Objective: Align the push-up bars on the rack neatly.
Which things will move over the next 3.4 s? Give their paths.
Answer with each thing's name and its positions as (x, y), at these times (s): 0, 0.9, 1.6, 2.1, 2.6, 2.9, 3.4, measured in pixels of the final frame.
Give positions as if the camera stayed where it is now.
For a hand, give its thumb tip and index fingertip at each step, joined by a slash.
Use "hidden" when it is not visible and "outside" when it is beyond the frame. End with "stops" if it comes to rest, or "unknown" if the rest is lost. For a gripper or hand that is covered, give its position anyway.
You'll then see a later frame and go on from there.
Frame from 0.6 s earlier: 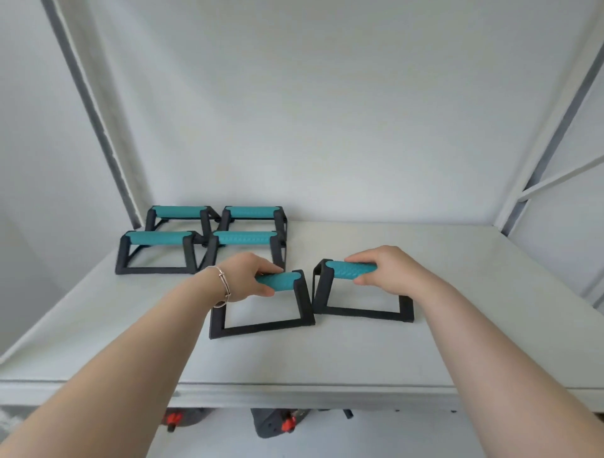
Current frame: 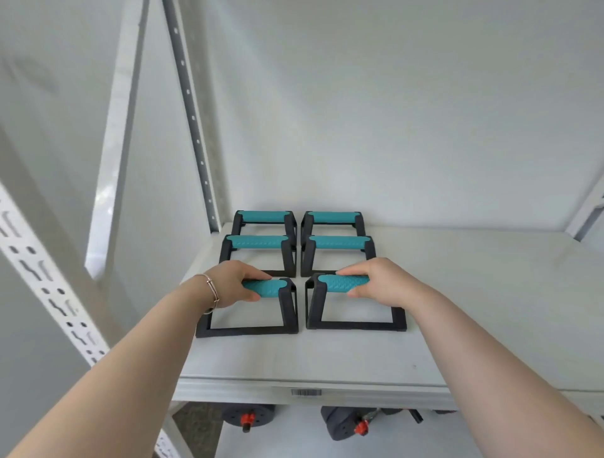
left hand: (259, 296)/(271, 279) (256, 286)/(267, 271) (257, 285)/(269, 270) (264, 283)/(269, 269) (264, 279)/(269, 268) (264, 279)/(269, 269) (265, 278)/(265, 262)
right hand: (351, 293)/(339, 272) (332, 286)/(329, 273) (335, 286)/(332, 272) (330, 285)/(329, 276) (329, 283)/(327, 277) (326, 284)/(327, 275) (328, 284)/(336, 267)

